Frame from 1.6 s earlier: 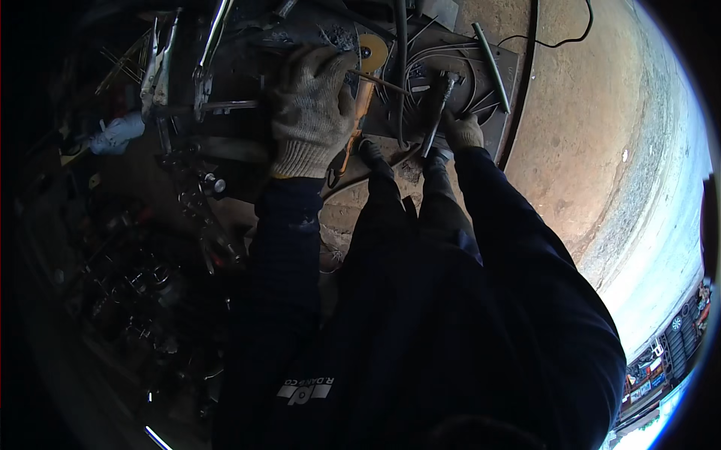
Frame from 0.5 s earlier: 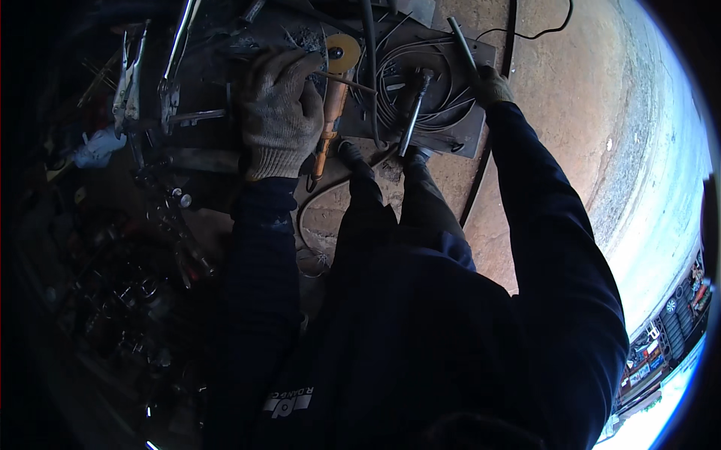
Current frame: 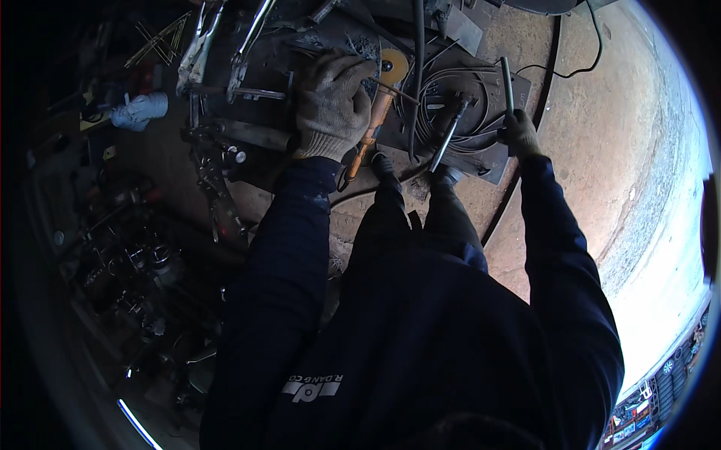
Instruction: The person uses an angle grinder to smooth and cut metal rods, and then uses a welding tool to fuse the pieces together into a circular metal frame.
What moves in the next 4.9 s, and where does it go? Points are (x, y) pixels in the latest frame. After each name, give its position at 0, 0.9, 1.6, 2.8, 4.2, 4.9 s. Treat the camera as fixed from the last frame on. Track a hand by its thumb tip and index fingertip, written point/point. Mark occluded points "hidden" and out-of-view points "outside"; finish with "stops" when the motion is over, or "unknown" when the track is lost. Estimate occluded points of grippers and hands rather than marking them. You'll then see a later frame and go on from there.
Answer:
curved thin metal rod: (383, 85) (385, 80) hidden (336, 72) (357, 86) hidden
short silver metal pipe: (508, 92) (443, 118) (388, 129) (369, 140) (365, 148) (345, 148)
left hand: (354, 86)/(370, 65) (358, 83)/(374, 62) (358, 92)/(366, 71) (264, 324)/(275, 322) (339, 79)/(359, 76) (341, 83)/(357, 87)
right hand: (505, 112)/(505, 113) (477, 159)/(474, 135) (400, 174)/(407, 159) (375, 180)/(373, 176) (367, 193)/(377, 181) (332, 192)/(344, 180)

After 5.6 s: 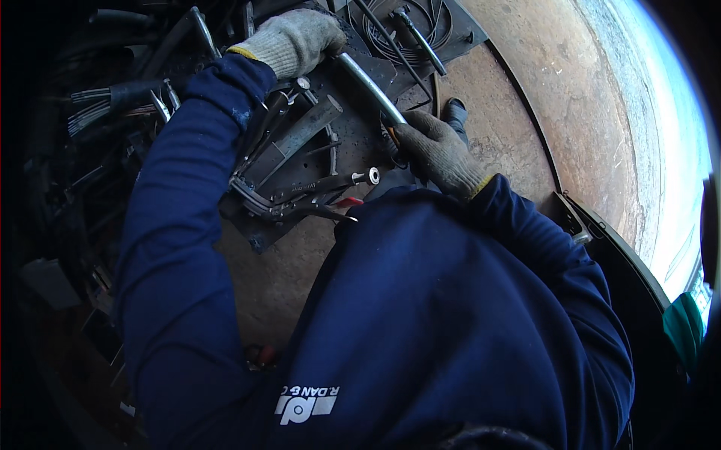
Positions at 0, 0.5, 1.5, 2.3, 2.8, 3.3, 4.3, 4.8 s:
curved thin metal rod: hidden hidden hidden hidden hidden hidden (363, 60) (329, 51)
short silver metal pipe: (374, 90) (374, 90) (374, 86) (371, 89) (371, 92) (371, 93) (467, 46) (418, 15)
left hand: (317, 54)/(332, 47) (318, 54)/(333, 47) (321, 56)/(334, 48) (320, 53)/(335, 46) (323, 52)/(337, 43) (323, 54)/(336, 45) (341, 53)/(351, 45) (317, 39)/(334, 25)
right hand: (398, 126)/(393, 127) (397, 126)/(391, 127) (402, 118)/(397, 125) (395, 126)/(390, 122) (389, 131)/(383, 115) (387, 135)/(378, 125) (475, 69)/(473, 65) (444, 34)/(438, 27)

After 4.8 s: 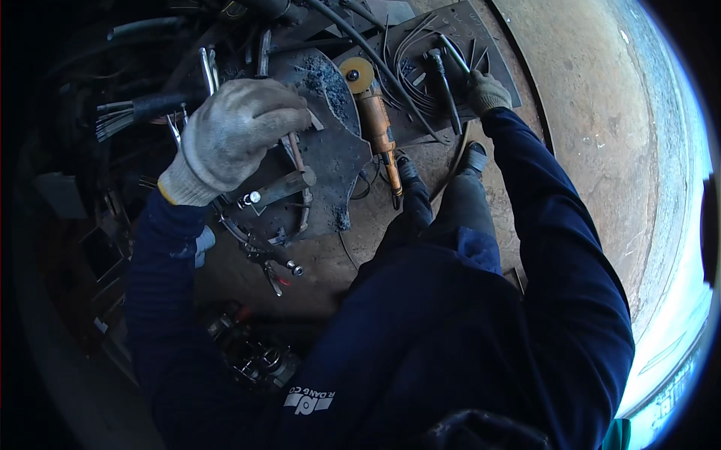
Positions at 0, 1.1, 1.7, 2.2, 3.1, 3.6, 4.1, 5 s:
curved thin metal rod: (294, 146) (308, 234) (293, 195) (271, 214) (260, 223) (265, 207) stops
short silver metal pipe: (456, 56) (464, 81) stops
left hand: (288, 128)/(303, 117) (348, 247)/(335, 213) (357, 276)/(353, 253) (315, 272)/(319, 254) (313, 275)/(317, 256) (316, 272)/(318, 252) (320, 272)/(320, 252) (314, 269)/(317, 253)
right hand: (475, 85)/(473, 75) (403, 246)/(388, 235) (362, 213)/(359, 209) (323, 230)/(322, 215) (295, 232)/(297, 222) (294, 228)/(297, 218) (295, 232)/(298, 228) (295, 231)/(298, 225)

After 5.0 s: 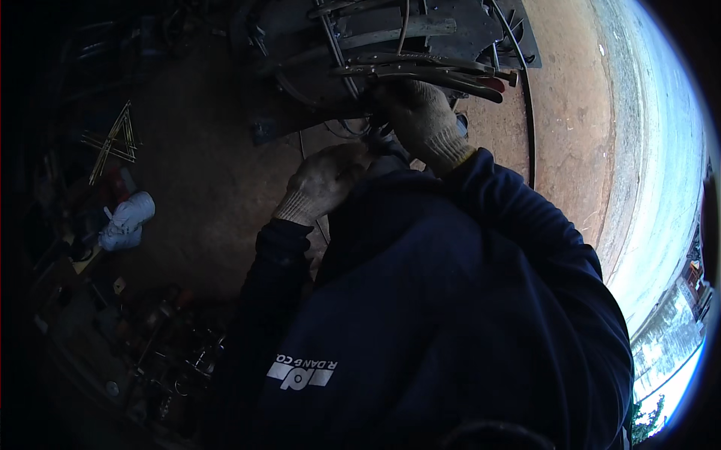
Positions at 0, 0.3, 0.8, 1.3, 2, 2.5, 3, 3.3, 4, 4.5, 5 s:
curved thin metal rod: (404, 27) (403, 32) (392, 25) (389, 48) (384, 83) (384, 71) (385, 81) stops
left hand: (362, 167)/(362, 151) (354, 158)/(356, 141) (350, 94)/(372, 70) (375, 32)/(395, 30) (389, 41)/(406, 41) (398, 44)/(416, 47) (389, 38)/(402, 39) (371, 22)/(395, 23) (369, 20)/(397, 22) (377, 32)/(409, 36) (364, 42)/(389, 36)
right hand: (376, 92)/(369, 94) (372, 93)/(366, 92) (360, 96)/(355, 89) (370, 93)/(368, 79) (395, 123)/(398, 106) (357, 92)/(365, 80) (404, 105)/(402, 88) (447, 162)/(445, 151) (418, 153)/(416, 144) (424, 161)/(421, 153) (451, 146)/(446, 142)

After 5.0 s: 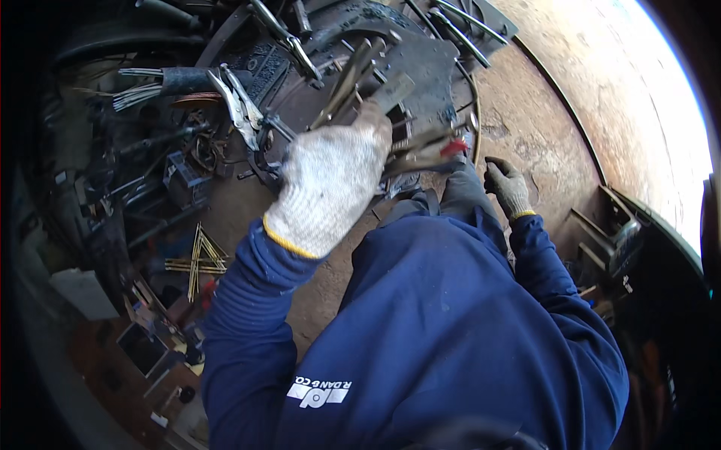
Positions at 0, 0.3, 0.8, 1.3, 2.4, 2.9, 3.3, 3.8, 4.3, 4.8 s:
curved thin metal rod: (389, 172) (389, 172) (389, 172) (389, 172) hidden hidden hidden (468, 154) (460, 182) (485, 128)
orange angle grinder: (450, 127) (450, 127) (450, 127) (450, 127) hidden hidden hidden (425, 93) (404, 82) (510, 103)
left hand: (354, 147)/(369, 127) (365, 166)/(369, 131) (362, 172)/(376, 138) (354, 159)/(375, 136) (359, 125)/(368, 114) (369, 130)/(381, 113) (497, 250)/(491, 205) (475, 171)/(467, 159) (461, 195)/(455, 187) (517, 148)/(491, 136)
right hand: (490, 163)/(485, 160) (499, 140)/(494, 140) (492, 126)/(487, 128) (493, 124)/(489, 126) (435, 148)/(427, 135) (378, 148)/(379, 145) (453, 192)/(451, 180) (460, 158)/(460, 142) (436, 128)/(441, 121) (545, 158)/(546, 146)

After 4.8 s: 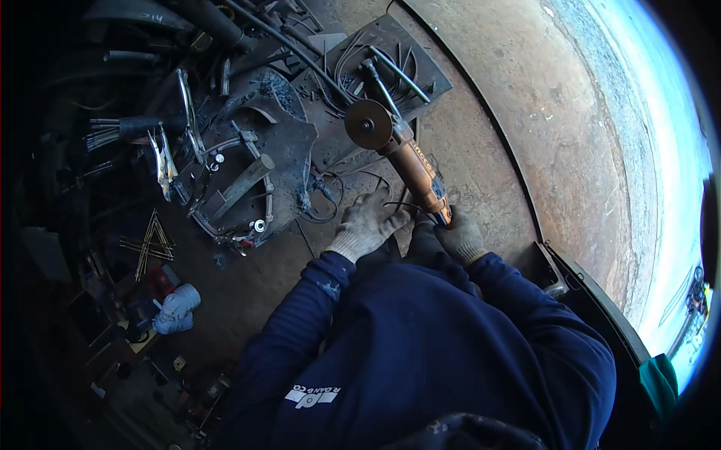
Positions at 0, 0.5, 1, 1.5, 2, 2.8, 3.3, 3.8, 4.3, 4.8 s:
curved thin metal rod: (376, 188) hidden hidden hidden hidden hidden (317, 150) (313, 139) (312, 136) hidden
orange angle grinder: (410, 166) (401, 126) (389, 126) (401, 127) (391, 128) (448, 129) (469, 131) (431, 155) (419, 150) (430, 153)
left hand: (399, 212)/(383, 195) (428, 170)/(425, 141) (412, 170)/(413, 137) (427, 175)/(415, 129) (414, 179)/(407, 131) (458, 178)/(451, 139) (317, 170)/(313, 156) (304, 155)/(307, 138) (301, 154)/(306, 138) (309, 152)/(311, 131)
right hand: (433, 223)/(442, 211) (437, 232)/(418, 197) (425, 233)/(415, 202) (444, 230)/(420, 174) (432, 239)/(415, 193) (412, 161)/(425, 109) (443, 142)/(446, 114) (407, 179)/(414, 151) (398, 172)/(406, 142) (404, 169)/(412, 142)

